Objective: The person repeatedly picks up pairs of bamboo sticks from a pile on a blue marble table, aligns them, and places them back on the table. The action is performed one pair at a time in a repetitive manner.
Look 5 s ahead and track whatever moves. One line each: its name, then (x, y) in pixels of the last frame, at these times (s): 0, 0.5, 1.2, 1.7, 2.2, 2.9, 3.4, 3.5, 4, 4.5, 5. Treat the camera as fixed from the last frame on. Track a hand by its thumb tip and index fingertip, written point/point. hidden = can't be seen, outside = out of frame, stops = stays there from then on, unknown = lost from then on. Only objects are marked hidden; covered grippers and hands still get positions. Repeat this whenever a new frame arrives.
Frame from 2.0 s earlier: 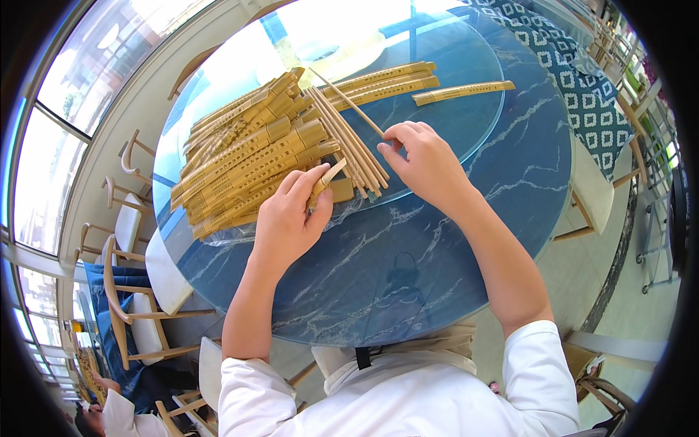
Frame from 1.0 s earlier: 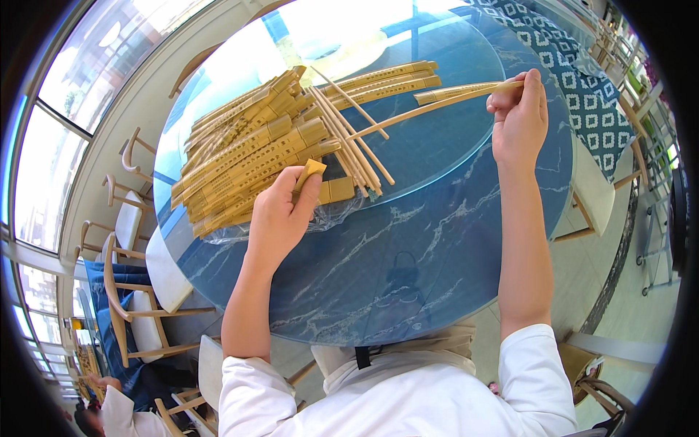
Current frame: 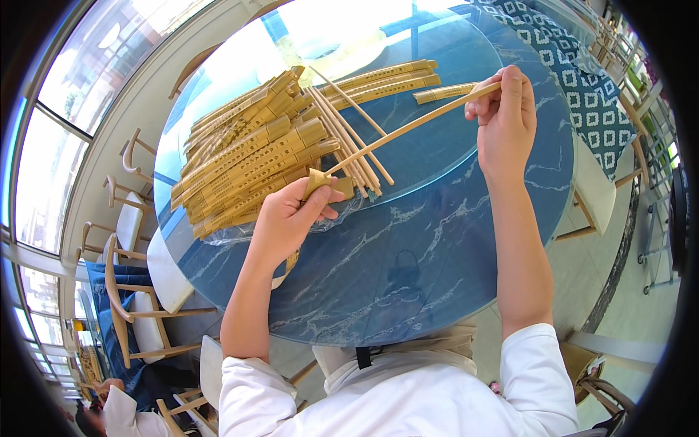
yellow paper chopstick sleeve: (301, 232) (301, 234) (299, 244) (308, 246) (311, 250) (318, 249) (318, 249) (317, 249) (309, 255) (299, 261) (296, 266)
bamboo chopstick: (413, 125) (415, 124) (421, 130) (434, 135) (426, 133) (425, 132) (424, 136) stops
left hand: (324, 189)/(334, 181) (324, 185)/(332, 181) (323, 182)/(338, 186) (321, 184)/(339, 190) (334, 198)/(346, 190) (339, 196)/(346, 188) (336, 193)/(342, 186) (336, 194)/(342, 186) (338, 194)/(340, 188) (335, 192)/(332, 192) (338, 194)/(336, 193)
right hand: (513, 71)/(493, 81) (515, 70)/(494, 82) (520, 69)/(499, 82) (540, 70)/(514, 79) (533, 71)/(508, 80) (539, 75)/(510, 85) (544, 87)/(513, 92) (544, 88)/(513, 91) (546, 94)/(514, 94) (546, 93)/(514, 95) (543, 85)/(515, 93)

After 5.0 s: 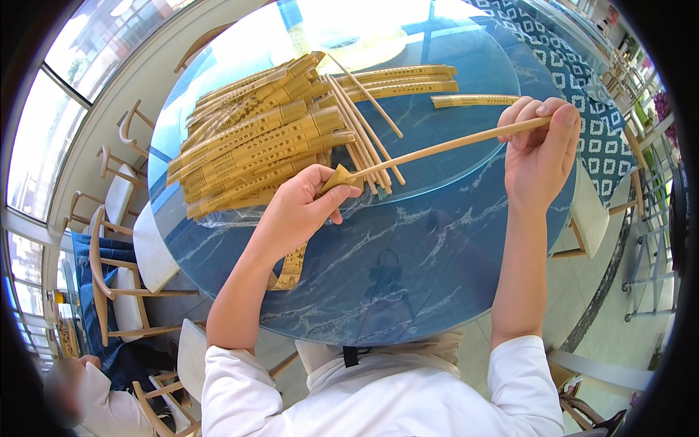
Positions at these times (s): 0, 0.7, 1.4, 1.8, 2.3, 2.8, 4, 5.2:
yellow paper chopstick sleeve: (295, 258) (296, 264) (318, 269) (319, 271) stops
bamboo chopstick: (451, 144) (448, 151) (441, 154) (440, 156) (434, 162) (432, 156) (426, 162) (406, 170)
left hand: (346, 187)/(344, 187) (353, 193)/(359, 201) (359, 215)/(369, 204) (360, 219)/(373, 212) (362, 229)/(376, 215) (362, 223)/(375, 214) (356, 213)/(375, 198) (360, 220)/(373, 186)
right hand: (569, 111)/(540, 114) (538, 85)/(522, 103) (519, 79)/(507, 100) (513, 78)/(501, 99) (495, 78)/(494, 104) (505, 84)/(488, 68) (481, 84)/(476, 81) (450, 94)/(452, 88)

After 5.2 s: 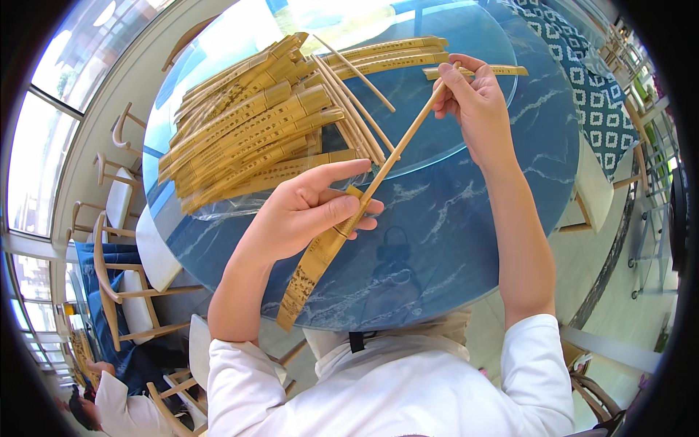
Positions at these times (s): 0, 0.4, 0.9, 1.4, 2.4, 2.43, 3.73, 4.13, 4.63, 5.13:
yellow paper chopstick sleeve: (313, 261) (312, 252) (311, 245) (297, 94) hidden hidden hidden hidden hidden hidden
bamboo chopstick: (402, 145) (362, 166) hidden hidden hidden hidden hidden hidden hidden hidden
yellow paper chopstick sleeve: (284, 169) (284, 169) (284, 169) (284, 169) (284, 169) (284, 169) (331, 163) (334, 164) (337, 168) (348, 165)
left hand: (355, 200)/(368, 164) (350, 171)/(362, 132) (346, 162)/(341, 119) (275, 140)/(275, 109) (342, 176)/(340, 148) stops
right hand: (443, 64)/(446, 59) (384, 117)/(376, 115) (359, 157)/(344, 156) (420, 85)/(415, 88) (360, 171)/(357, 146) (360, 171)/(356, 146) (354, 175)/(351, 146) (354, 176)/(350, 145) (356, 178)/(355, 149) (358, 177)/(358, 156)

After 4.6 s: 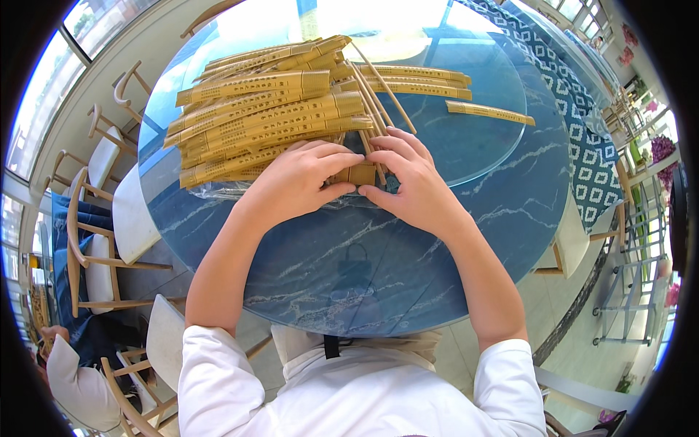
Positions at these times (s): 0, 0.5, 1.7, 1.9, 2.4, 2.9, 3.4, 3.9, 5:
yellow paper chopstick sleeve: (343, 175) (354, 173) (421, 133) (418, 131) (381, 120) (373, 120) (351, 173) (326, 149) (288, 201)
bamboo chopstick: (379, 107) (379, 107) (379, 107) (379, 107) (379, 107) (379, 107) (379, 107) (379, 107) (462, 125)
left hand: (349, 188)/(358, 162) (348, 184)/(352, 170) (353, 158)/(353, 144) (344, 147)/(339, 146) (302, 122)/(290, 138) (287, 141)/(277, 132) (365, 192)/(360, 126) (356, 162)/(337, 132) (340, 149)/(350, 148)
right hand: (366, 187)/(371, 159) (367, 187)/(371, 167) (516, 108)/(510, 106) (520, 106)/(511, 107) (491, 103)/(482, 99) (469, 109)/(463, 104) (432, 134)/(434, 129) (419, 146)/(424, 143) (567, 118)/(545, 119)

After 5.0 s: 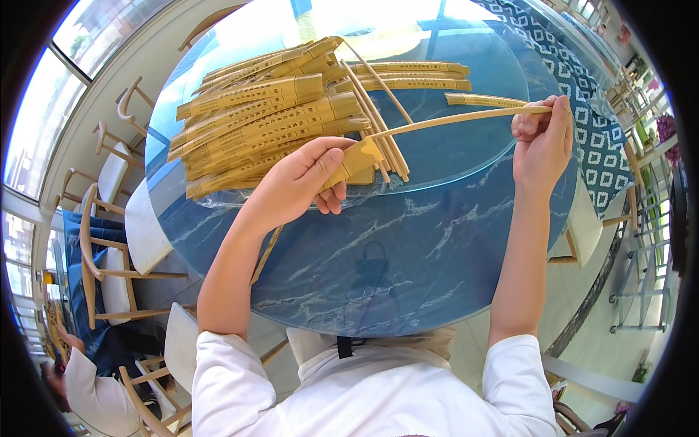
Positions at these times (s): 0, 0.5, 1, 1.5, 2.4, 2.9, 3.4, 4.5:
yellow paper chopstick sleeve: (293, 205) (296, 221) (303, 226) (304, 226) (311, 227) (310, 231) (306, 220) (327, 158)
bamboo chopstick: (459, 117) (458, 125) (457, 125) (458, 129) (461, 142) (456, 146) (391, 157) hidden
left hand: (338, 151)/(350, 149) (345, 164)/(352, 164) (351, 178)/(352, 170) (355, 174)/(356, 173) (361, 185)/(368, 184) (362, 196)/(364, 194) (347, 183)/(352, 178) (325, 156)/(330, 164)
right hand: (567, 100)/(546, 104) (565, 100)/(541, 107) (564, 101)/(538, 107) (563, 100)/(538, 106) (543, 87)/(529, 108) (533, 86)/(519, 107) (430, 117)/(421, 142) (425, 123)/(419, 132)

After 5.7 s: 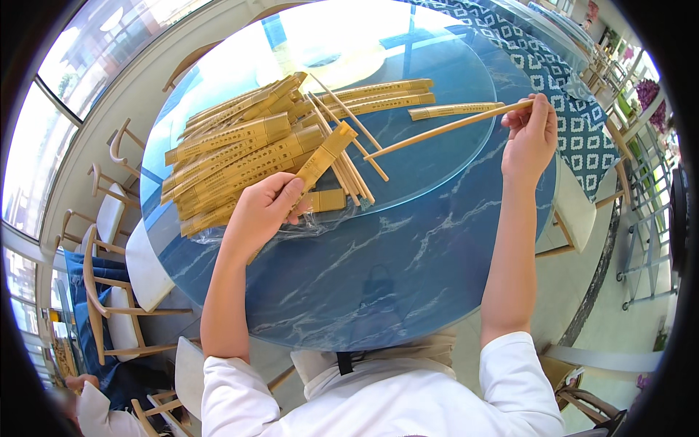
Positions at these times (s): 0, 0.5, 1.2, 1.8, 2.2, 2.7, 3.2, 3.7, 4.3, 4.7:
yellow paper chopstick sleeve: (299, 186) (307, 200) (308, 200) (307, 193) (278, 178) (243, 148) hidden hidden hidden hidden
bamboo chopstick: (450, 126) (450, 125) (394, 141) hidden hidden hidden hidden hidden hidden hidden
left hand: (300, 180)/(303, 192) (310, 196)/(312, 201) (312, 197)/(314, 198) (307, 192)/(310, 196) (265, 181)/(267, 179) (223, 126)/(218, 105) (324, 202)/(326, 186) (320, 213)/(320, 195) (311, 218)/(314, 197) (314, 216)/(316, 194)
right hand: (537, 95)/(524, 94) (539, 98)/(527, 99) (434, 103)/(438, 126) (367, 160)/(373, 152) (354, 171)/(362, 135) (360, 162)/(362, 142) (342, 213)/(339, 188) (337, 213)/(338, 193) (327, 222)/(327, 199) (330, 218)/(332, 196)

